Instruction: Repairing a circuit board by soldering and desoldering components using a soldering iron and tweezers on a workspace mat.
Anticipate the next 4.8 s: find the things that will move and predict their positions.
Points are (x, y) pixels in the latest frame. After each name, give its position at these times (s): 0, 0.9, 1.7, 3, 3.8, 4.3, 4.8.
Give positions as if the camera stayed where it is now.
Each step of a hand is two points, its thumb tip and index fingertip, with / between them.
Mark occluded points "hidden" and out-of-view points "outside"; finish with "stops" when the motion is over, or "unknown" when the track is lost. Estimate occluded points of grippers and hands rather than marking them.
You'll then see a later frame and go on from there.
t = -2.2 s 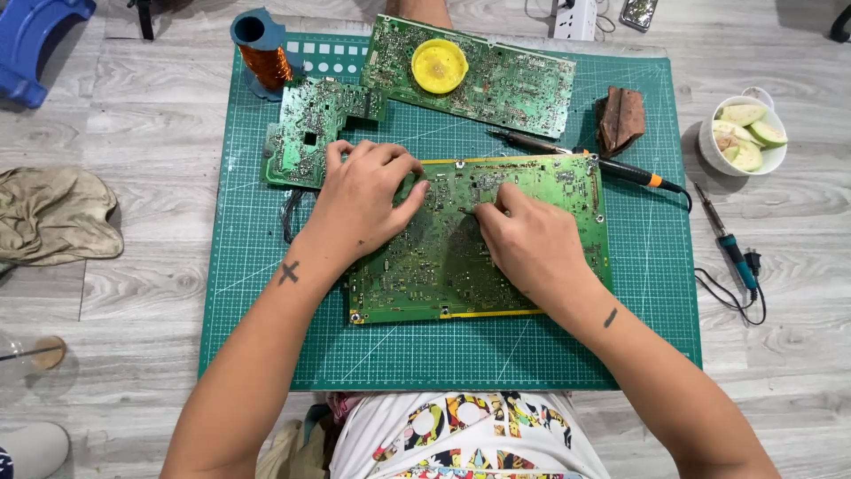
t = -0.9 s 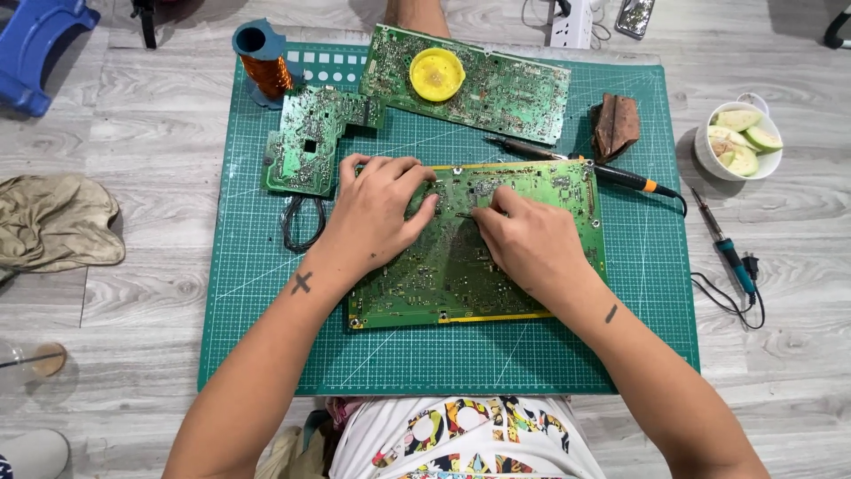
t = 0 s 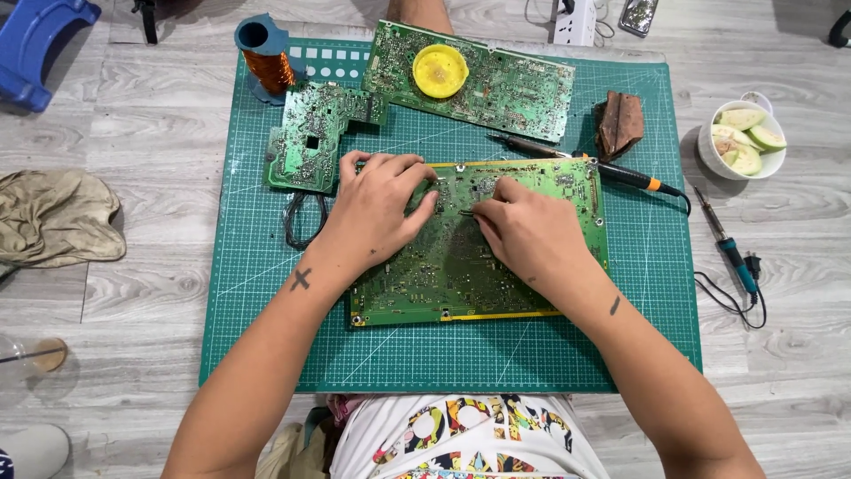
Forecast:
metal tweezers: (469, 212) (471, 213) (466, 213) (507, 191) (521, 189) (482, 219) (466, 214)
left hand: (432, 192)/(435, 176) (432, 195)/(434, 180) (437, 201)/(441, 188) (449, 216)/(446, 218) (448, 212)/(448, 210) (428, 207)/(427, 208) (441, 216)/(441, 216)
right hand: (484, 216)/(483, 211) (486, 214)/(486, 211) (476, 215)/(477, 209) (510, 198)/(514, 189) (526, 193)/(530, 188) (494, 209)/(489, 213) (476, 209)/(477, 211)

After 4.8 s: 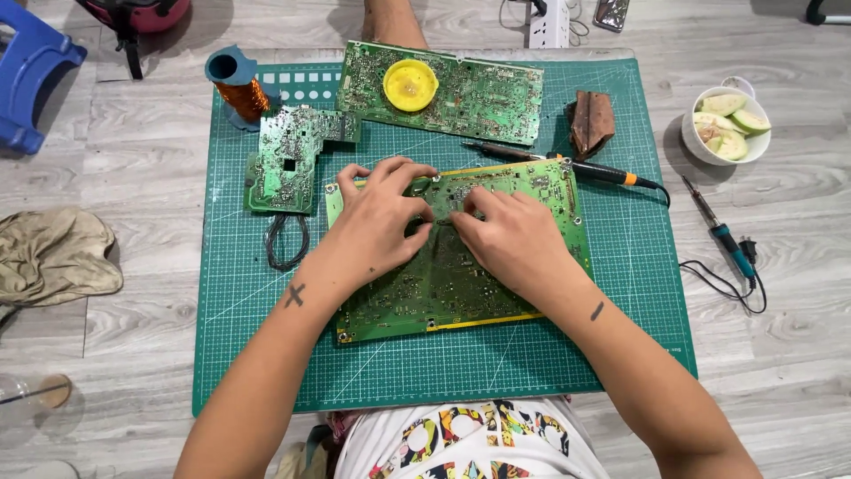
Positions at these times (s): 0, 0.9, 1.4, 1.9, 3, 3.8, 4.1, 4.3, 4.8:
metal tweezers: (448, 222) (445, 222) (445, 222) (448, 223) (464, 230) (479, 209) (524, 194) (560, 171) (451, 212)
left hand: (424, 227)/(424, 227) (415, 214)/(419, 199) (414, 209)/(416, 192) (414, 210)/(414, 190) (418, 217)/(421, 209) (430, 213)/(432, 213) (267, 136)/(265, 137) (109, 123)/(149, 161) (398, 190)/(411, 187)
right hand: (457, 217)/(458, 219) (461, 212)/(461, 222) (461, 210)/(467, 223) (457, 229)/(464, 232) (478, 235)/(479, 236) (487, 212)/(487, 204) (541, 209)/(521, 187) (574, 191)/(554, 160) (462, 216)/(457, 210)

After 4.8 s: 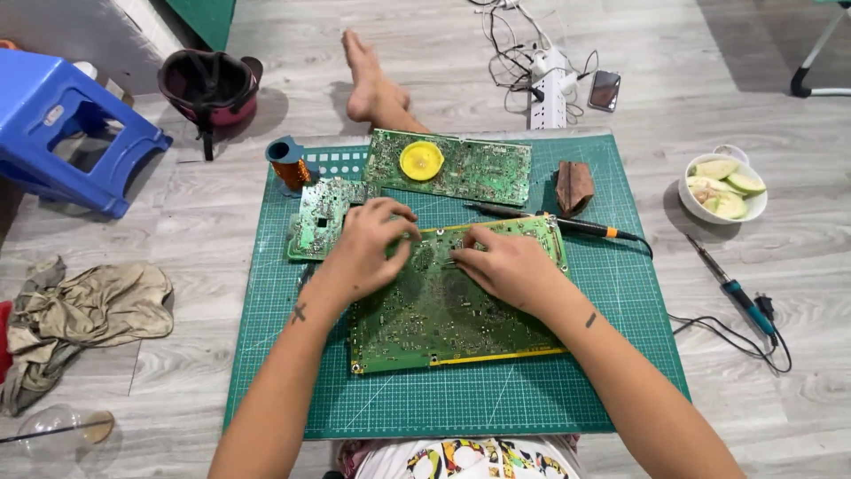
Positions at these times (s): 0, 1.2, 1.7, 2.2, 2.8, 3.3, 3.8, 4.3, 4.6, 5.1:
left hand: (406, 241)/(417, 238) (435, 264)/(431, 262) (430, 264)/(428, 260) (432, 262)/(428, 262) (431, 260)/(429, 255) (413, 246)/(415, 246) (427, 265)/(428, 260) (426, 264)/(426, 261) (423, 261)/(423, 259) (433, 266)/(433, 262)

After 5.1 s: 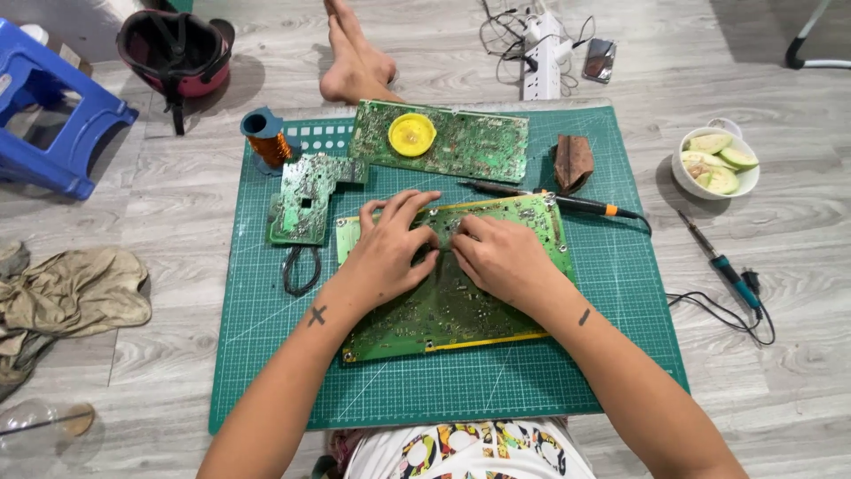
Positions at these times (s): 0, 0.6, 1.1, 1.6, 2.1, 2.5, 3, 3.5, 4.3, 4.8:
metal tweezers: (449, 249) (471, 235) (469, 236) (467, 236) (465, 240) (465, 240) (466, 240) (466, 240) (462, 244) (459, 245)
left hand: (430, 253)/(431, 249) (437, 253)/(437, 249) (439, 255)/(437, 250) (438, 253)/(436, 248) (423, 253)/(429, 241) (434, 255)/(440, 246) (437, 253)/(446, 241) (437, 254)/(448, 240) (436, 252)/(449, 232) (435, 254)/(446, 232)
right hand: (455, 244)/(463, 243) (475, 234)/(483, 232) (476, 236)/(482, 232) (472, 236)/(478, 235) (471, 240)/(477, 236) (471, 241)/(476, 238) (472, 241)/(480, 241) (471, 243)/(477, 241) (468, 244)/(478, 245) (465, 246)/(473, 245)

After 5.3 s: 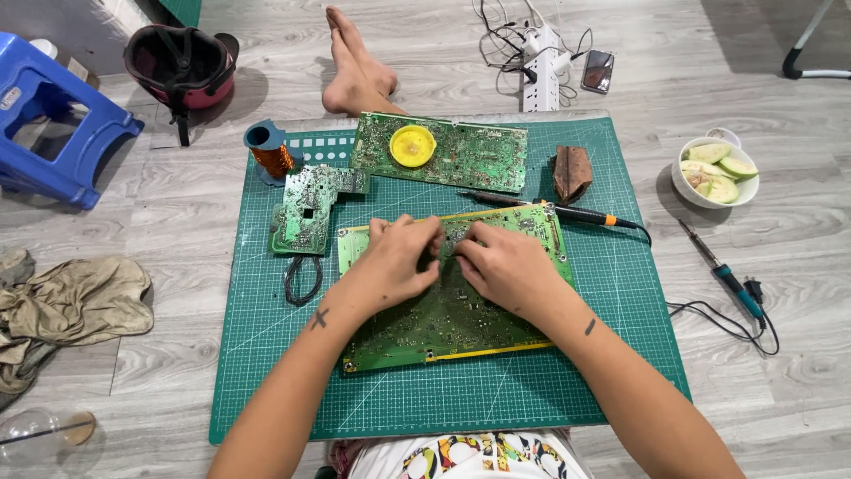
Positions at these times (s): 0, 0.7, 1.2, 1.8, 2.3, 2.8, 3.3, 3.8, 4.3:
metal tweezers: (455, 255) (495, 225) (495, 224) (496, 221) (477, 239) (450, 258) (437, 260) stops
left hand: (433, 263)/(438, 251) (435, 260)/(446, 239) (434, 259)/(447, 240) (435, 260)/(446, 245) (408, 247)/(421, 237) (404, 247)/(411, 242) (423, 268)/(423, 263) (417, 268)/(412, 267) (419, 264)/(413, 263)
right hand: (460, 256)/(468, 252) (495, 228)/(498, 221) (496, 228)/(497, 222) (500, 226)/(500, 220) (479, 241)/(481, 234) (454, 259)/(456, 257) (445, 259)/(447, 258) (455, 258)/(457, 255) (448, 261)/(448, 256)

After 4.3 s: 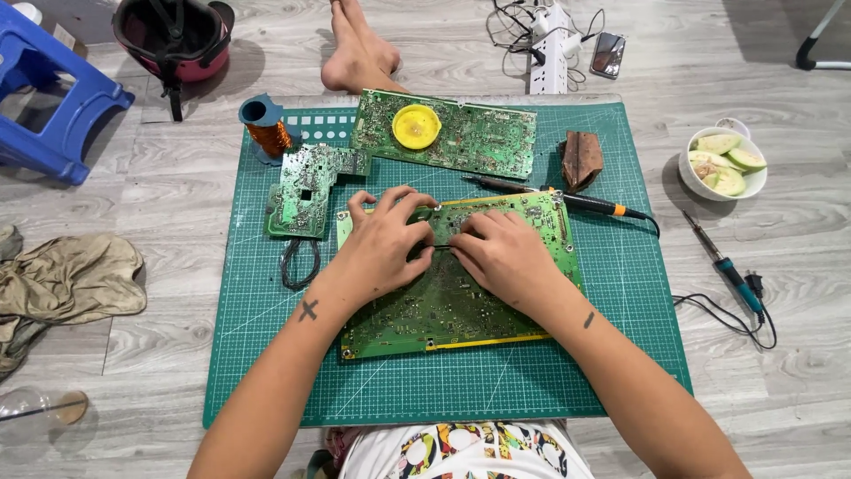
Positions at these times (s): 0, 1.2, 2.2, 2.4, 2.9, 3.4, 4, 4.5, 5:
metal tweezers: (445, 246) (444, 246) (450, 241) (469, 232) (475, 221) (453, 204) (426, 220) (425, 219) (416, 206)
left hand: (428, 248)/(422, 247) (427, 241)/(425, 239) (431, 232)/(428, 233) (430, 220)/(428, 219) (421, 208)/(438, 204) (419, 219)/(444, 194) (418, 215)/(419, 212) (413, 216)/(410, 220) (408, 204)/(409, 204)
right hand: (457, 246)/(458, 241) (449, 244)/(451, 238) (455, 238)/(462, 232) (473, 228)/(480, 224) (489, 226)/(480, 219) (478, 216)/(491, 214) (520, 193)/(509, 179) (524, 190)/(516, 178) (579, 198)/(571, 202)

